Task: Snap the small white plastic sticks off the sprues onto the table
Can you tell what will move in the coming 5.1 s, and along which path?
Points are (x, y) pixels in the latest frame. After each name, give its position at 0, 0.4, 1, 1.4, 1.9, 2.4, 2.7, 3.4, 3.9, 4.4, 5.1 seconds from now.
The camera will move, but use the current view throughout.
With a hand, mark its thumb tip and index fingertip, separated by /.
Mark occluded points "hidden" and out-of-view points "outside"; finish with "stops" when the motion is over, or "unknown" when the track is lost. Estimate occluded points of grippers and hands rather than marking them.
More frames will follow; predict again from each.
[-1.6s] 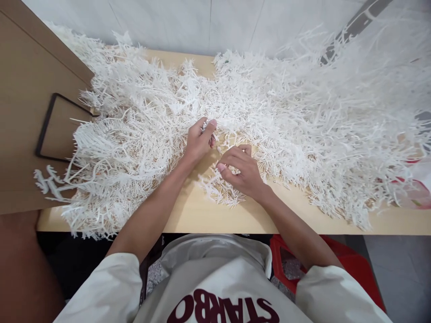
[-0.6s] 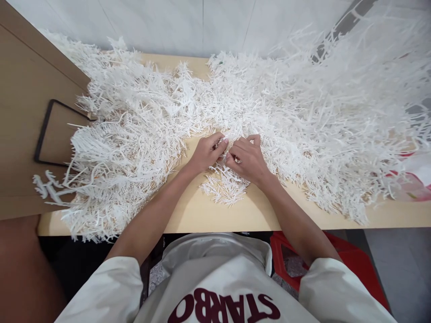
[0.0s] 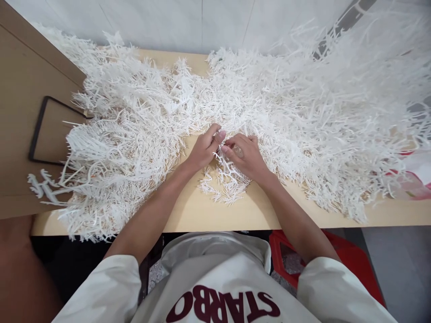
white branched plastic sprue: (222, 154) (222, 155) (223, 154) (200, 129) (224, 155) (210, 137) (220, 141) (225, 146) (214, 140) (224, 149) (227, 158)
left hand: (226, 133)/(220, 140) (229, 136)/(222, 143) (228, 135)/(222, 144) (208, 118)/(206, 129) (229, 138)/(219, 146) (217, 124)/(212, 131) (226, 132)/(220, 126) (229, 137)/(226, 121) (219, 129)/(213, 112) (229, 138)/(227, 118) (232, 144)/(237, 120)
right hand: (223, 148)/(225, 148) (222, 150)/(225, 159) (228, 149)/(234, 159) (223, 165)/(227, 173) (221, 149)/(223, 157) (213, 166)/(210, 165) (235, 139)/(234, 137) (229, 144)/(227, 144) (224, 153)/(223, 152) (227, 151)/(229, 158) (230, 142)/(231, 149)

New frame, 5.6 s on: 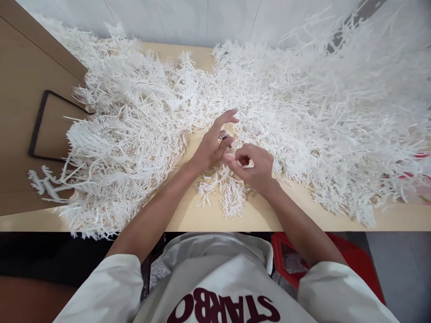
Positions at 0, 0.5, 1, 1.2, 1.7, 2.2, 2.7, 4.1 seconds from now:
white branched plastic sprue: (226, 158) (233, 159) (231, 158) (233, 159) (225, 162) (228, 164) (219, 166) (218, 161)
left hand: (236, 141)/(236, 111) (240, 148)/(250, 123) (237, 141)/(235, 142) (236, 142)/(236, 142) (228, 132)/(228, 136) (231, 142)/(234, 145) (220, 134)/(225, 139) (222, 125)/(225, 120)
right hand: (225, 158)/(233, 162) (237, 139)/(235, 142) (238, 139)/(241, 137) (239, 138)/(241, 142) (239, 141)/(240, 143) (238, 143)/(242, 152) (233, 162)/(239, 170) (232, 149)/(230, 137)

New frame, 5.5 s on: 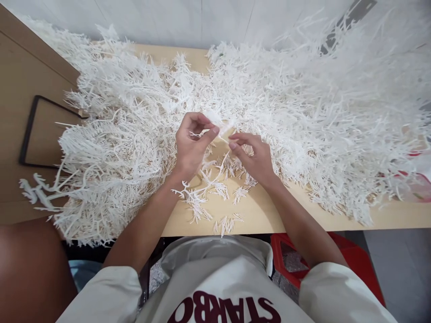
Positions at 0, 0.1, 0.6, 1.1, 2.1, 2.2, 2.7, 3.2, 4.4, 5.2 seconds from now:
white branched plastic sprue: (213, 163) (212, 163) (221, 164) (220, 164) (220, 165) (221, 166) (218, 165) (212, 162) (197, 155) (217, 165)
left hand: (219, 128)/(209, 122) (218, 128)/(208, 122) (234, 143)/(233, 136) (232, 143)/(229, 139) (233, 143)/(225, 147) (234, 143)/(227, 147) (228, 142)/(223, 144) (222, 130)/(213, 140) (205, 118)/(202, 124) (231, 144)/(226, 145)
right hand: (231, 145)/(229, 137) (226, 148)/(226, 139) (235, 142)/(240, 143) (242, 140)/(243, 149) (235, 153)/(246, 161) (237, 154)/(248, 161) (234, 152)/(242, 159) (233, 149)/(230, 150) (223, 162)/(225, 167) (231, 147)/(242, 156)

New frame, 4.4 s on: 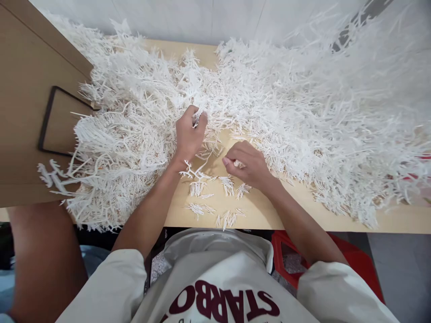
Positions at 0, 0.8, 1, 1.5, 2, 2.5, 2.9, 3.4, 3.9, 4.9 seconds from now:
white branched plastic sprue: (202, 149) (221, 160) (223, 160) (206, 150) (221, 160) (210, 150) (220, 160) (214, 156) (218, 160) (218, 155)
left hand: (212, 113)/(208, 119) (237, 139)/(231, 141) (240, 138)/(232, 141) (218, 120)/(212, 127) (236, 134)/(231, 139) (223, 121)/(218, 127) (237, 135)/(230, 139) (228, 127)/(223, 131) (231, 134)/(227, 138) (235, 128)/(223, 107)
right hand: (228, 156)/(229, 161) (236, 142)/(247, 152) (238, 144)/(249, 152) (231, 158)/(240, 167) (237, 138)/(239, 141) (232, 151)/(236, 159) (237, 139)/(241, 144) (239, 139)/(242, 145) (236, 144)/(237, 147) (245, 135)/(244, 120)

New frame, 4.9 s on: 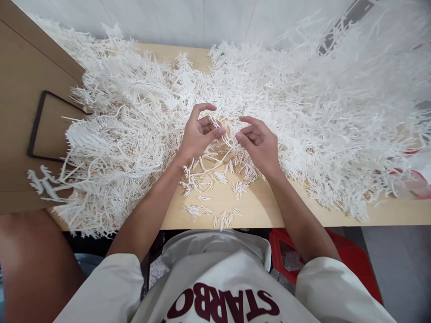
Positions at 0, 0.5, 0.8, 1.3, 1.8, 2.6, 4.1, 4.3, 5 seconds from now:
white branched plastic sprue: (213, 156) (214, 156) (214, 159) (215, 168) (214, 170) (211, 171) (204, 170) stops
left hand: (229, 129)/(217, 108) (232, 131)/(226, 125) (231, 130)/(228, 140) (231, 146)/(236, 146) (235, 145)/(236, 149) (232, 149)/(230, 152) (228, 137)/(226, 141) (231, 139)/(228, 143) (231, 144)/(231, 147)
right hand: (239, 135)/(238, 121) (236, 134)/(241, 134) (235, 134)/(238, 129) (235, 135)/(234, 138) (236, 133)/(241, 147) (234, 138)/(237, 151) (239, 136)/(237, 139) (231, 145)/(231, 150) (231, 149)/(234, 155)

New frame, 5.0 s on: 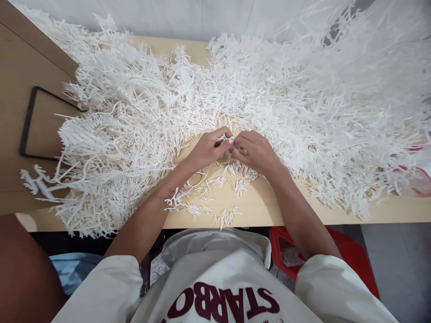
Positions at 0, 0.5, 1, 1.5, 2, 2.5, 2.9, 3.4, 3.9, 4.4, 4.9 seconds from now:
white branched plastic sprue: (206, 170) (204, 172) (205, 164) (204, 166) (204, 168) (203, 167) (202, 167) (203, 167) (192, 161) (200, 159) (203, 162)
left hand: (231, 141)/(230, 145) (235, 139)/(232, 150) (219, 121)/(216, 130) (225, 125)/(222, 132) (233, 136)/(225, 145) unknown
right hand: (231, 147)/(233, 152) (234, 143)/(242, 157) (247, 128)/(242, 133) (248, 126)/(248, 109) (227, 149)/(229, 154) (247, 132)/(242, 126) (226, 149)/(231, 156) (229, 147)/(237, 158) (243, 144)/(241, 155) (241, 132)/(237, 125) (264, 125)/(254, 116)

